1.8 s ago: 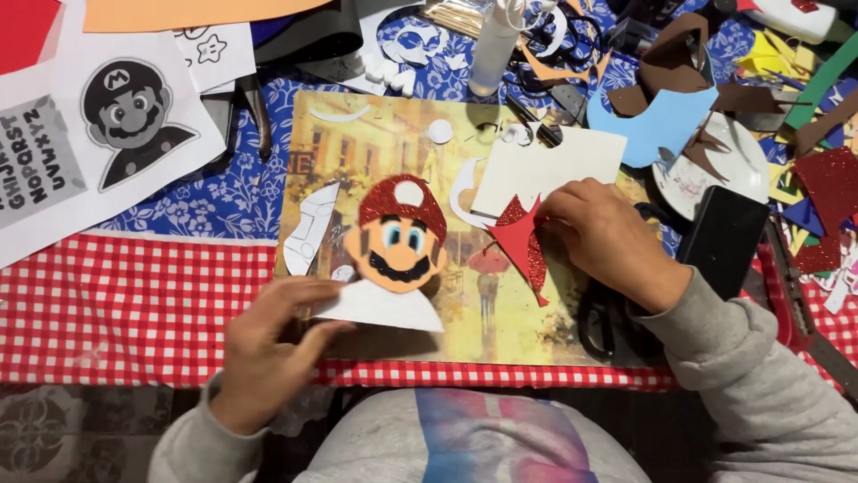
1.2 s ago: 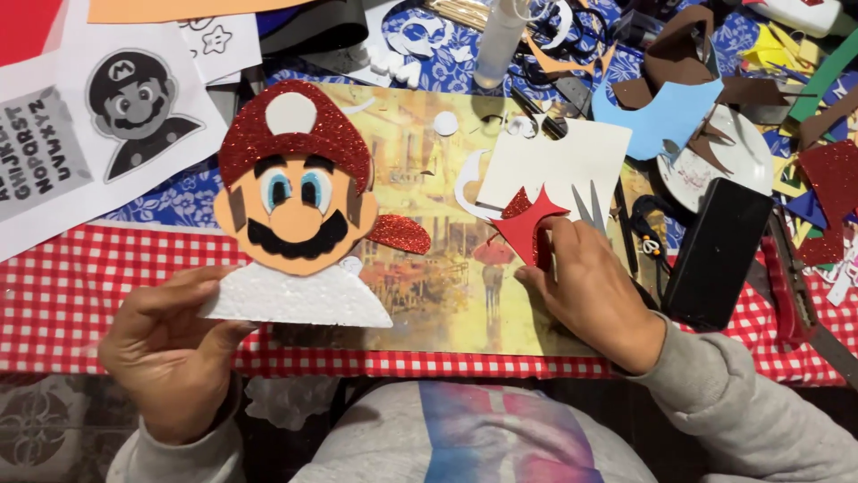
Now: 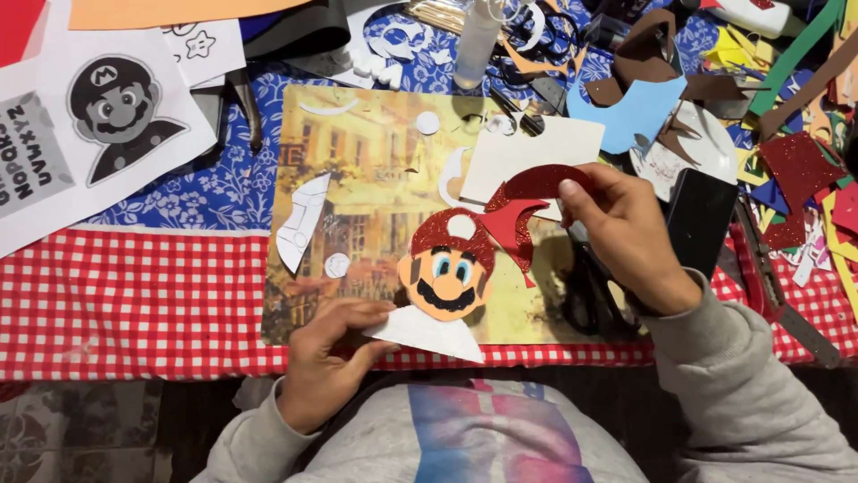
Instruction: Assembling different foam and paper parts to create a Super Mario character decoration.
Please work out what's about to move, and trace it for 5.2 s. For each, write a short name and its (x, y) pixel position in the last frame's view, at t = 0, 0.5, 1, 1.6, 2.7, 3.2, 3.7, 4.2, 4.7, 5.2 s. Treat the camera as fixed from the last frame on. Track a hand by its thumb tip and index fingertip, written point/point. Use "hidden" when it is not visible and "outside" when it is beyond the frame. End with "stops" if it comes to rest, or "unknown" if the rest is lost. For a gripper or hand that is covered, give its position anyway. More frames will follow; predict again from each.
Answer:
foam Mario figure: (446, 280) (402, 271) (428, 276) (445, 287) (440, 285) stops
rounded red glitter foam piece: (539, 181) (554, 184) (522, 186) (504, 193) (503, 185) stops
small brown foam sideburn: (414, 271) (362, 265) (390, 270) (408, 282) hidden hidden hidden hidden hidden hidden
left hand: (389, 346)/(383, 318) (346, 347)/(332, 323) (368, 349)/(358, 328) (380, 351)/(374, 331) (415, 291)/(403, 251) stops
right hand: (563, 187)/(553, 191) (570, 197)/(563, 190) (552, 201)/(551, 191) (538, 201)/(536, 186) (475, 264)/(466, 244) (467, 267)/(460, 243) (466, 266)/(459, 242) (466, 267)/(459, 243) (472, 266)/(459, 243) (492, 264)/(472, 248)

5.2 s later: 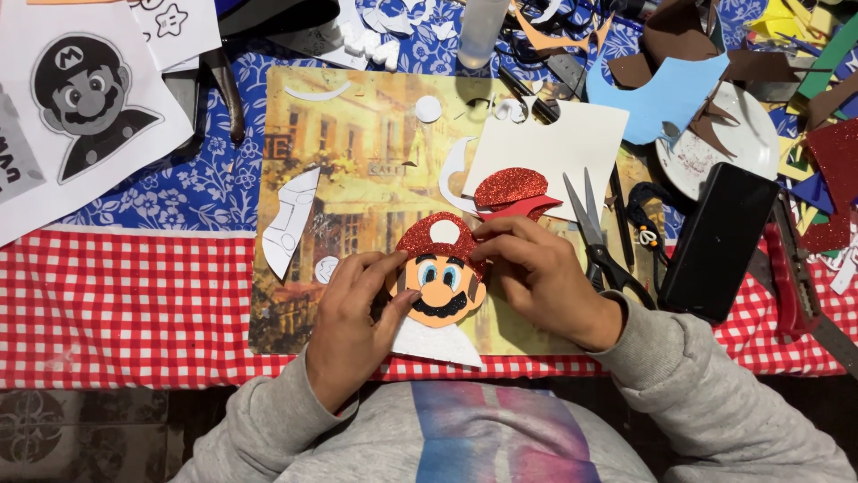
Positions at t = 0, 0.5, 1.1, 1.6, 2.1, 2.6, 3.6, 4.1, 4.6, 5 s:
foam Mario figure: (437, 288) (437, 288) (445, 292) (452, 301) (466, 292) (457, 313) (469, 332) (432, 304) (437, 272) (437, 257)
left hand: (414, 296)/(402, 253) (415, 296)/(404, 261) (415, 298)/(395, 247) (432, 296)/(424, 262) (442, 271)/(437, 250) (418, 278)/(419, 264) (450, 313)/(437, 288) (403, 278)/(392, 261) (421, 230)/(420, 230) (416, 212)/(421, 215)
right hand: (497, 266)/(476, 249) (497, 276)/(473, 263) (479, 258)/(473, 226) (487, 254)/(481, 213) (491, 260)/(486, 219) (619, 257)/(620, 234) (512, 294)/(525, 284) (595, 342)/(589, 347) (577, 235)/(562, 255) (563, 249)/(562, 230)

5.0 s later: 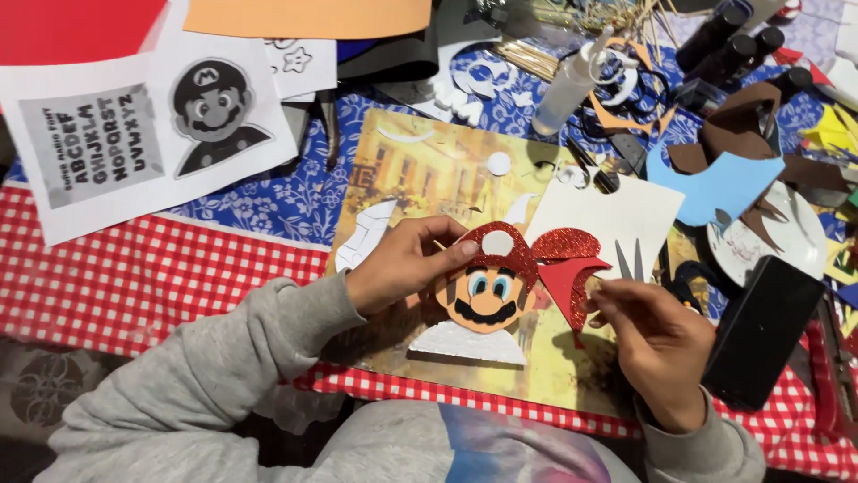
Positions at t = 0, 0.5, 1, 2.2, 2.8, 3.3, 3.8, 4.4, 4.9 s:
foam Mario figure: (485, 293) (487, 301) (487, 319) (492, 361) stops
left hand: (473, 248)/(474, 251) (469, 259)/(472, 257) (456, 287)/(460, 276) (514, 322)/(520, 301) (510, 315)/(511, 292) (511, 317)/(512, 294) (505, 314)/(507, 294) (505, 313)/(506, 290) (506, 317)/(508, 299)
right hand: (608, 302)/(609, 284) (588, 271)/(595, 254) (549, 326)/(543, 308) (533, 344)/(544, 331) (525, 334)/(536, 320) (520, 333)/(536, 326) (523, 341)/(536, 326) (518, 335)/(534, 325) (513, 337)/(529, 325)

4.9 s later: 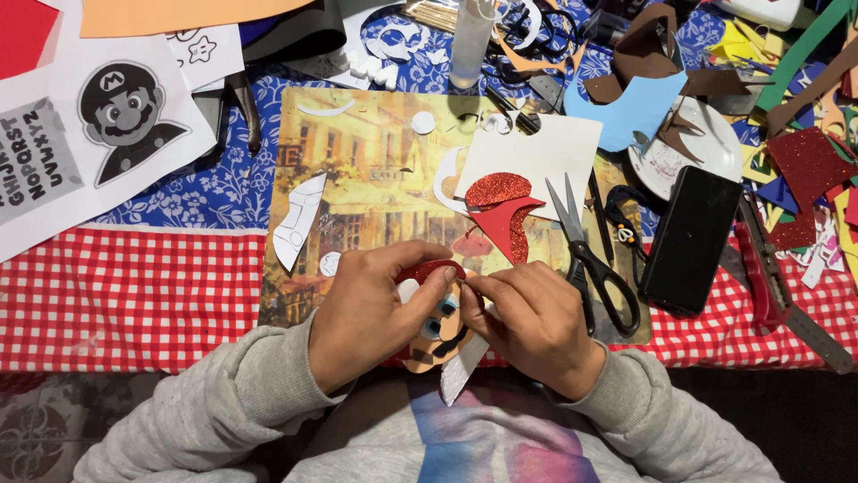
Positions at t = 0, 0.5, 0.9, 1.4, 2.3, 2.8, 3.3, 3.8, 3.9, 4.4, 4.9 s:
right hand: (461, 293)/(473, 278) (466, 292)/(483, 288) (460, 292)/(480, 287) (460, 296)/(472, 284) (473, 293)/(482, 276) (508, 337)/(482, 289) (516, 345)/(525, 310) (519, 339)/(522, 307) (511, 341)/(518, 307) (493, 314)/(530, 326) (499, 315)/(527, 321)

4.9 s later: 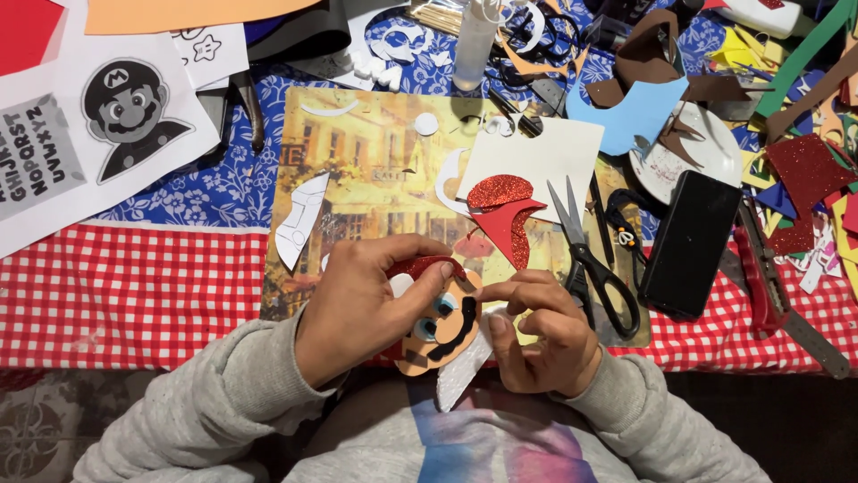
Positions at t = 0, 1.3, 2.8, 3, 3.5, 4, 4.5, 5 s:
foam Mario figure: (440, 322) (439, 323) (444, 310) (441, 311) (440, 303) (460, 250) (472, 250) (488, 265)
small brown foam sideburn: hidden hidden hidden hidden hidden (447, 296) (465, 299) (473, 314)
left hand: (446, 268)/(450, 252) (445, 267)/(451, 256) (445, 261)/(447, 242) (441, 257)/(441, 241) (439, 240)/(445, 232) (426, 218)/(397, 143) (434, 310)/(433, 264) (448, 314)/(454, 274)
right hand: (499, 315)/(527, 322) (494, 314)/(505, 309) (539, 252)/(555, 236) (563, 267)/(552, 260) (548, 291)/(541, 252) (510, 286)/(488, 270) (533, 283)/(512, 262) (483, 333)/(486, 316)

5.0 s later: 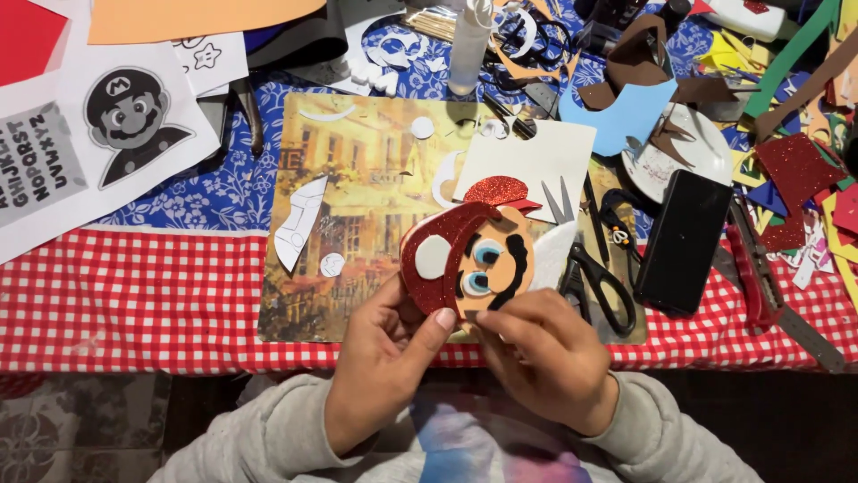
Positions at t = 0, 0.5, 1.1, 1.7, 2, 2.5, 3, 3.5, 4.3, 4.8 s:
foam Mario figure: (488, 267) (468, 282) (466, 287) (468, 278) (464, 279) (467, 282) (465, 279) (469, 283) (469, 281) (465, 275)
left hand: (450, 316)/(454, 277) (453, 341)/(427, 273) (458, 346)/(442, 311) (458, 341)/(436, 308) (458, 344)/(440, 306) (459, 342)/(428, 322) (458, 340)/(438, 311) (458, 343)/(423, 325) (458, 342)/(424, 323) (452, 336)/(422, 313)
right hand: (484, 334)/(487, 317) (524, 360)/(543, 346) (509, 361)/(536, 334) (522, 333)/(538, 307) (494, 319)/(505, 302) (488, 310)/(501, 293) (511, 316)/(546, 321) (498, 318)/(537, 312) (496, 305)/(528, 291) (483, 336)/(522, 332)

